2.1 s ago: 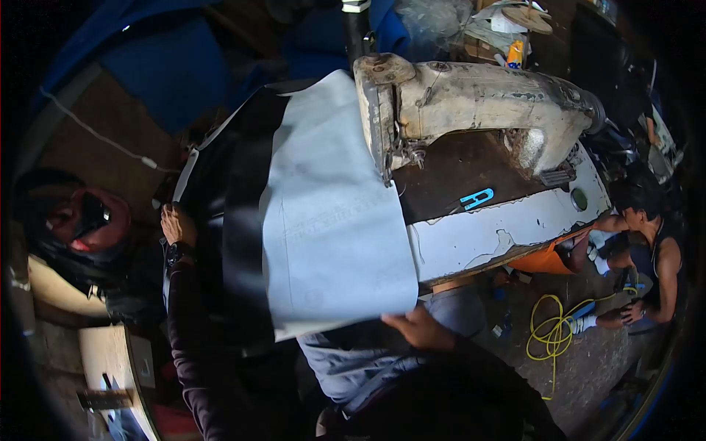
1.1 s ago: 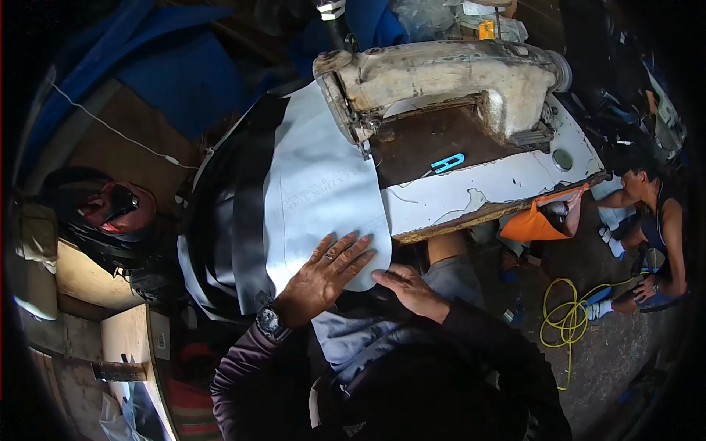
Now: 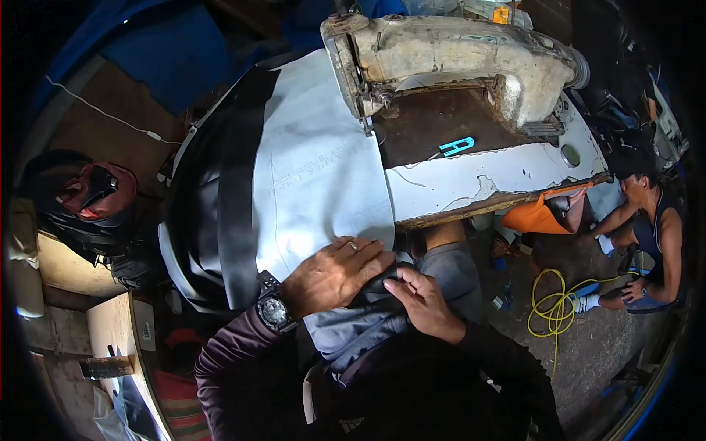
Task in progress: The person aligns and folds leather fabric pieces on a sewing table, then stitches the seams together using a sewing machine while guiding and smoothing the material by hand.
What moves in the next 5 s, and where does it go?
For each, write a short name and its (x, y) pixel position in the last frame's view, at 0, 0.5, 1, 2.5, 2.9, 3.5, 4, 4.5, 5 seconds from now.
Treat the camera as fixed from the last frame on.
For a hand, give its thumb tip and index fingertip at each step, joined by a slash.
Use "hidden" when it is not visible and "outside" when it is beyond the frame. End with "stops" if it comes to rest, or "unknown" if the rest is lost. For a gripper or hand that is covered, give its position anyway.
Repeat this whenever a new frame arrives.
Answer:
light grey and black leather cover: (292, 182) (285, 176) (284, 174) (286, 171) (285, 166) (286, 155) (263, 168) (271, 150) (276, 147)
left hand: (364, 275)/(378, 259) (358, 276)/(374, 257) (255, 192)/(235, 169) (187, 204)/(181, 194) (191, 191)/(184, 179) (196, 160)/(194, 148) (307, 225)/(320, 192) (322, 177)/(334, 161) (343, 189)/(359, 171)
right hand: (385, 285)/(384, 284) (398, 242)/(389, 228) (396, 238)/(389, 226) (401, 206)/(387, 192) (391, 182)/(381, 170) (383, 160)/(374, 149) (390, 213)/(375, 198) (353, 264)/(343, 223) (354, 271)/(342, 225)

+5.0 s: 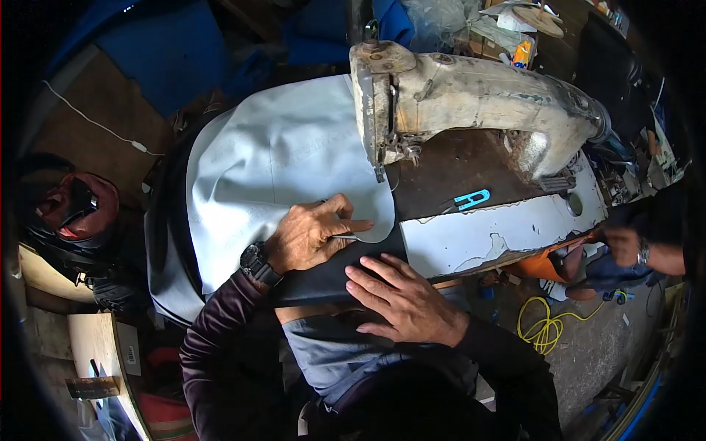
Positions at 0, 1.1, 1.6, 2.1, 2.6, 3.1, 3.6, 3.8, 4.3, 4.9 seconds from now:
light grey and black leather cover: (278, 190) (271, 165) (273, 156) (262, 185) (261, 190) (260, 196) stops
left hand: (352, 243)/(370, 224) (346, 207)/(365, 190) (339, 209)/(362, 192) (353, 223)/(366, 210) (360, 220)/(369, 206) (368, 217)/(373, 199) (373, 220)/(374, 205) (375, 217)/(374, 204) (378, 210)/(373, 200) (380, 210)/(374, 205)
right hand: (361, 331)/(350, 283) (341, 311)/(319, 265) (297, 310)/(290, 255) (298, 308)/(294, 249) (300, 302)/(301, 249) (300, 285)/(310, 242) (300, 291)/(308, 242) (301, 279)/(307, 237) (307, 263)/(309, 233) (311, 259)/(310, 225)

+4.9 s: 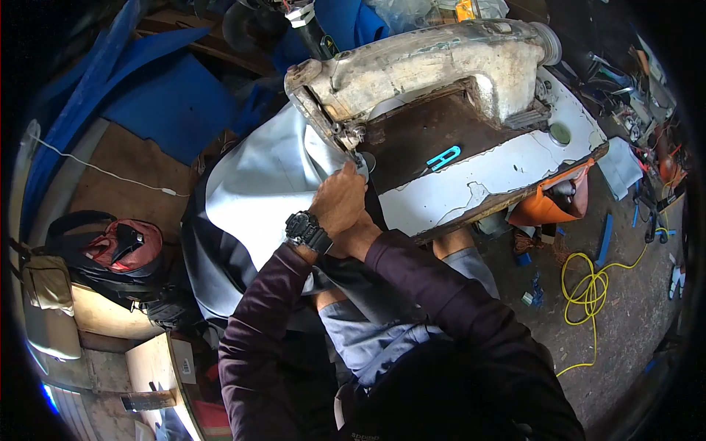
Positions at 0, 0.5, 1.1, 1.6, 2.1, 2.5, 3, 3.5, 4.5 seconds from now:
light grey and black leather cover: (267, 201) (266, 202) (263, 202) (266, 204) (263, 203) (261, 203) (263, 201) (265, 198) (272, 222)
left hand: (363, 189)/(358, 187) (363, 182)/(357, 180) (304, 225)/(310, 203) (341, 220)/(347, 186) (358, 215)/(362, 205) (358, 209)/(363, 201) (363, 200)/(363, 194) (367, 192)/(364, 187) (328, 303)/(338, 285)
right hand: (316, 243)/(313, 216) (313, 238)/(312, 211) (356, 295)/(326, 248) (315, 302)/(314, 241) (320, 299)/(318, 248) (317, 289)/(317, 241) (317, 270)/(322, 234) (322, 251)/(324, 228) (334, 292)/(331, 253)

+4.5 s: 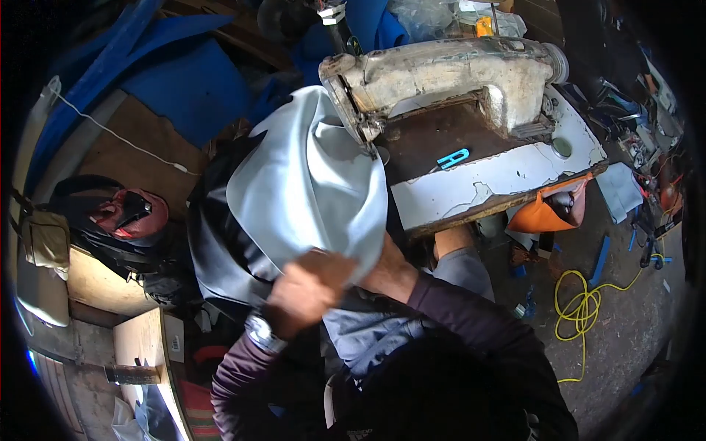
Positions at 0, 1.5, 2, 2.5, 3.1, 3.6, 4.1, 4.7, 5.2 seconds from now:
light grey and black leather cover: (289, 198) (302, 235) (303, 211) (293, 195) (296, 190) (297, 186) (293, 185) (289, 181) (289, 178)
left hand: (335, 280)/(347, 262) (379, 315)/(389, 301) (389, 291)/(377, 259) (364, 227)/(342, 200) (347, 243)/(362, 221) (366, 238)/(364, 226) (368, 244)/(366, 227) (365, 237)/(365, 218) (363, 220)/(366, 204)
right hand: (338, 274)/(340, 237) (412, 327)/(417, 325) (416, 256)/(421, 244) (422, 233)/(399, 215) (383, 284)/(371, 255) (381, 287)/(371, 257) (380, 290)/(370, 259) (379, 281)/(368, 252) (378, 273)/(364, 240)

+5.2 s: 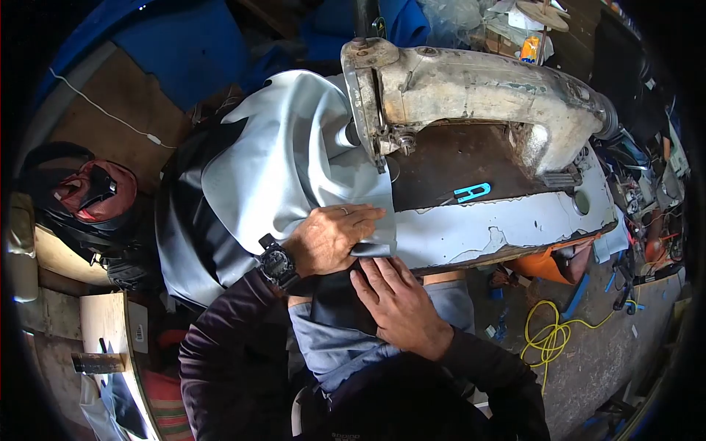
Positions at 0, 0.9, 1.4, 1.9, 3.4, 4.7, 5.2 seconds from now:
light grey and black leather cover: (276, 182) (273, 175) (278, 188) (279, 210) (285, 218) (278, 202) (274, 195)
left hand: (357, 246)/(364, 229) (361, 212)/(360, 201) (352, 251)/(372, 224) (348, 298)/(375, 266) (360, 301)/(383, 280) (360, 307)/(363, 256) (359, 293)/(364, 250)
right hand: (367, 311)/(357, 273) (370, 282)/(355, 237) (358, 297)/(361, 261) (352, 332)/(352, 297) (387, 297)/(377, 302) (394, 296)/(387, 285) (391, 287)/(386, 279)

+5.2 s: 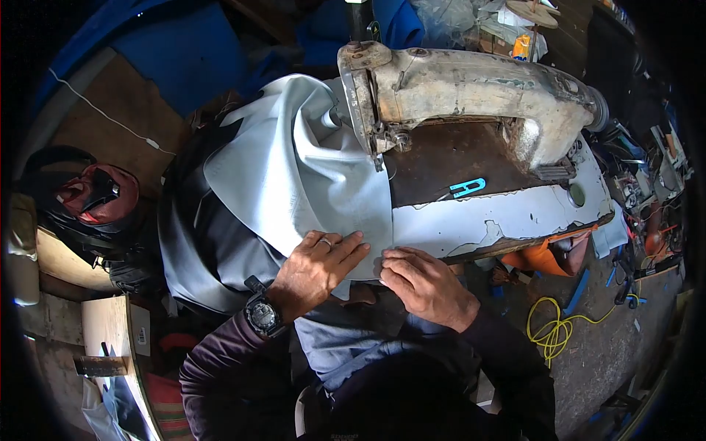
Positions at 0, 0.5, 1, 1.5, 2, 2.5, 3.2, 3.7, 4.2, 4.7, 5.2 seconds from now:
light grey and black leather cover: (276, 193) (273, 191) (270, 186) (264, 179) (257, 178) (258, 187) (260, 176) (249, 183) (255, 175) (256, 175) (254, 181)
left hand: (359, 288)/(363, 245) (347, 266)/(364, 232) (343, 233)/(363, 213) (344, 209)/(361, 193) (344, 188)/(358, 172) (355, 212)/(370, 193) (354, 203)/(369, 180) (352, 180)/(366, 162) (355, 175)/(367, 158) (338, 186)/(356, 168) (313, 212)/(323, 205)
right hand: (391, 281)/(386, 272) (394, 267)/(387, 259) (396, 242)/(389, 236) (393, 215)/(387, 211) (388, 197)/(382, 190) (392, 199)/(387, 193) (379, 208)/(386, 189) (576, 85)/(571, 85) (584, 74)/(578, 85) (584, 29)/(581, 45) (596, 82)/(583, 83)

